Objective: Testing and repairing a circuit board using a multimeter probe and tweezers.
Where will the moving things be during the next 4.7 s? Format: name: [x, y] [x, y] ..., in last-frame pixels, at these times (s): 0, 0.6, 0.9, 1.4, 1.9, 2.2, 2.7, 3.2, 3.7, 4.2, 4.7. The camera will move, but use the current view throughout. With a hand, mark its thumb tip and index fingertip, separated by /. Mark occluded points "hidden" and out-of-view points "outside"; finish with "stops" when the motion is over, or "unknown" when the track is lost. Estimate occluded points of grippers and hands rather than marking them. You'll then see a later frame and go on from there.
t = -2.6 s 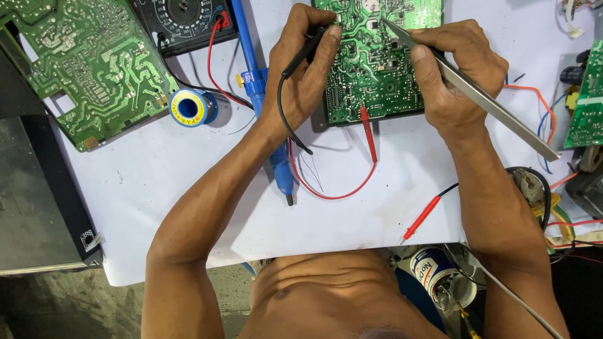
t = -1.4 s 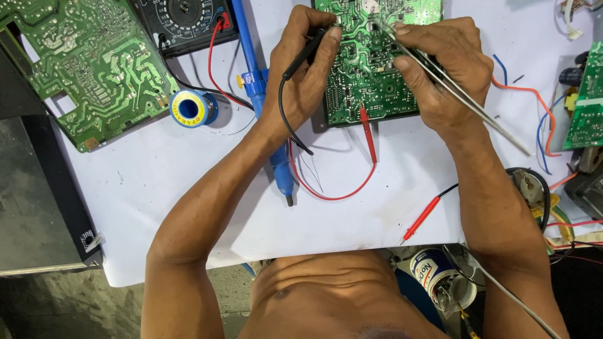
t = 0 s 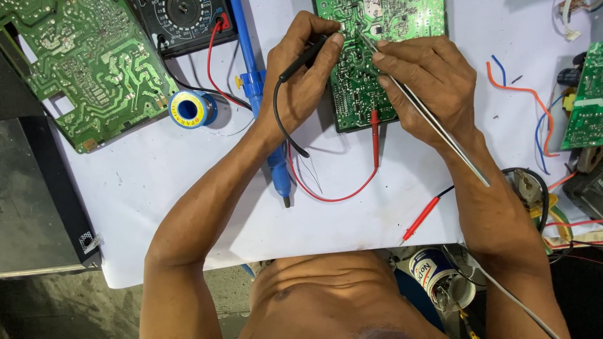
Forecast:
long metal tweezers: [424, 110] [414, 109] [416, 106] [440, 95] [447, 95] [456, 99] [453, 98] [458, 106] [454, 103] [463, 104] [462, 104]
right hand: [379, 70]/[376, 58] [380, 63]/[375, 59] [380, 65]/[375, 59] [392, 59]/[390, 42] [394, 61]/[392, 46] [393, 67]/[391, 59] [398, 64]/[395, 50] [397, 70]/[394, 62] [399, 66]/[396, 54] [398, 70]/[397, 63] [403, 67]/[401, 59]

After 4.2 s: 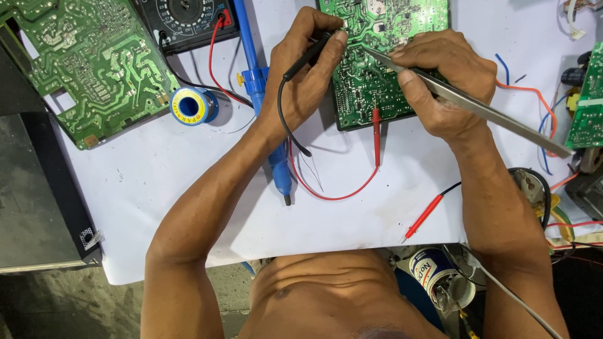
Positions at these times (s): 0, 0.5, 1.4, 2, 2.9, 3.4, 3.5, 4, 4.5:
long metal tweezers: [466, 102] [465, 102] [448, 113] [451, 114] [480, 92] [453, 113] [463, 111] [476, 114] [471, 108]
right hand: [401, 67]/[400, 61] [406, 64]/[404, 56] [395, 68]/[396, 63] [398, 68]/[397, 62] [414, 59]/[412, 50] [402, 66]/[400, 62] [407, 66]/[405, 64] [419, 64]/[418, 64] [413, 60]/[413, 58]

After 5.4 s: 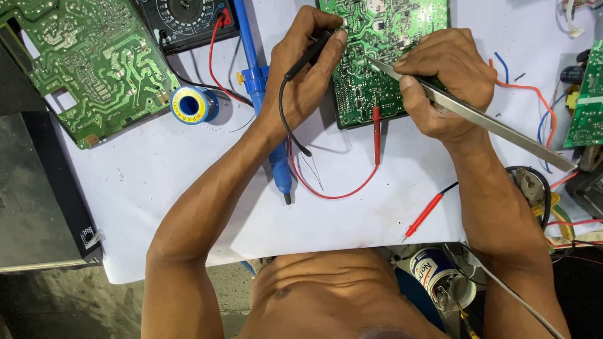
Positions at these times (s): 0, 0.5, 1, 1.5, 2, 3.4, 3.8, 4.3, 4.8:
long metal tweezers: [471, 114] [473, 104] [458, 103] [456, 105] [458, 107] [447, 106] [460, 103] [472, 101] [476, 98]
right hand: [403, 71]/[401, 70] [401, 70]/[398, 69] [387, 76]/[386, 69] [382, 85]/[380, 75] [382, 91]/[378, 80] [379, 83]/[377, 71] [388, 75]/[387, 69] [402, 66]/[398, 62] [405, 65]/[401, 60]

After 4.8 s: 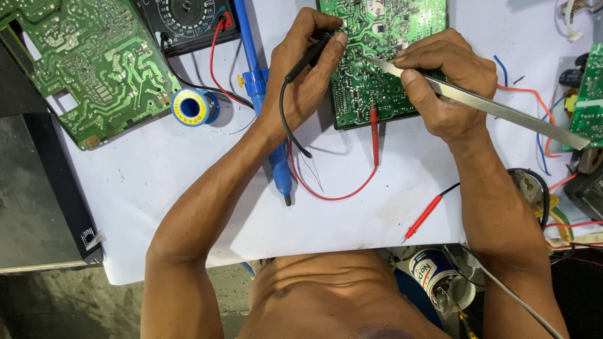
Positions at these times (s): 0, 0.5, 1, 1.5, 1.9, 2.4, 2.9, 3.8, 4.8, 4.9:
long metal tweezers: [475, 101] [469, 92] [480, 99] [465, 107] [441, 111] [443, 108] [448, 114] [444, 113] [451, 117] [447, 118]
left hand: [341, 38]/[339, 31] [341, 37]/[338, 30] [343, 36]/[340, 29] [341, 40]/[339, 32] [344, 39]/[341, 30] [343, 39]/[340, 29] [343, 38]/[340, 29] [344, 37]/[341, 28] [353, 43]/[357, 33] [356, 46]/[359, 35]
right hand: [405, 68]/[401, 63] [403, 59]/[403, 51] [408, 63]/[409, 57] [402, 65]/[403, 62] [392, 67]/[391, 56] [393, 66]/[393, 55] [401, 65]/[402, 58] [397, 64]/[397, 58] [407, 67]/[407, 62] [402, 67]/[401, 63]

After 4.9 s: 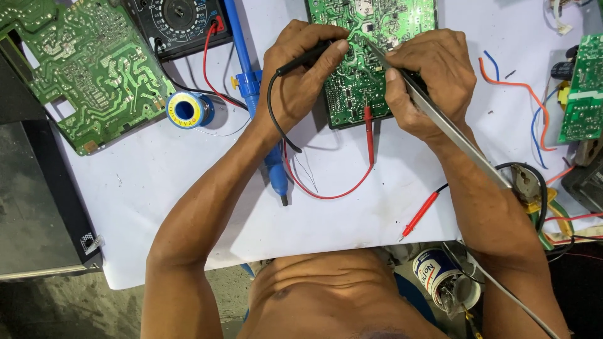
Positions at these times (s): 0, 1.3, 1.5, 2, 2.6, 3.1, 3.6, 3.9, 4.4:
long metal tweezers: [437, 114] [441, 115] [445, 114] [452, 99] [451, 92] [456, 84] [455, 87] [462, 91] [452, 86]
right hand: [390, 65]/[390, 61] [402, 60]/[401, 58] [400, 63]/[399, 61] [404, 51]/[406, 45] [412, 41]/[415, 31] [410, 38]/[413, 27] [408, 42]/[410, 30] [414, 44]/[411, 37] [405, 40]/[407, 30]

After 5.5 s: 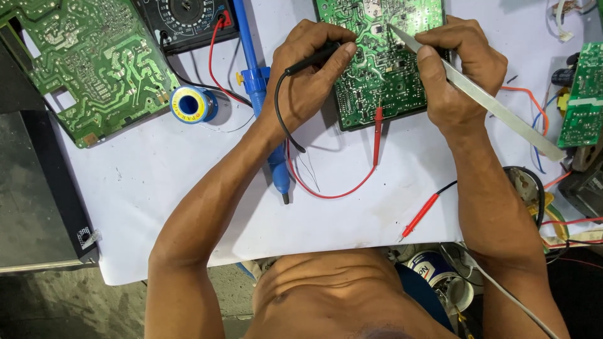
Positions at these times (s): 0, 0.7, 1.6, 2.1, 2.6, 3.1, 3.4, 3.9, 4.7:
long metal tweezers: [476, 91] [488, 87] [485, 93] [491, 95] [486, 92] [478, 91] [486, 93] [479, 92] [485, 89]
right hand: [426, 48]/[421, 40] [431, 44]/[428, 36] [441, 44]/[435, 39] [449, 45]/[444, 37] [446, 46]/[439, 38] [428, 46]/[426, 39] [431, 52]/[423, 46] stops

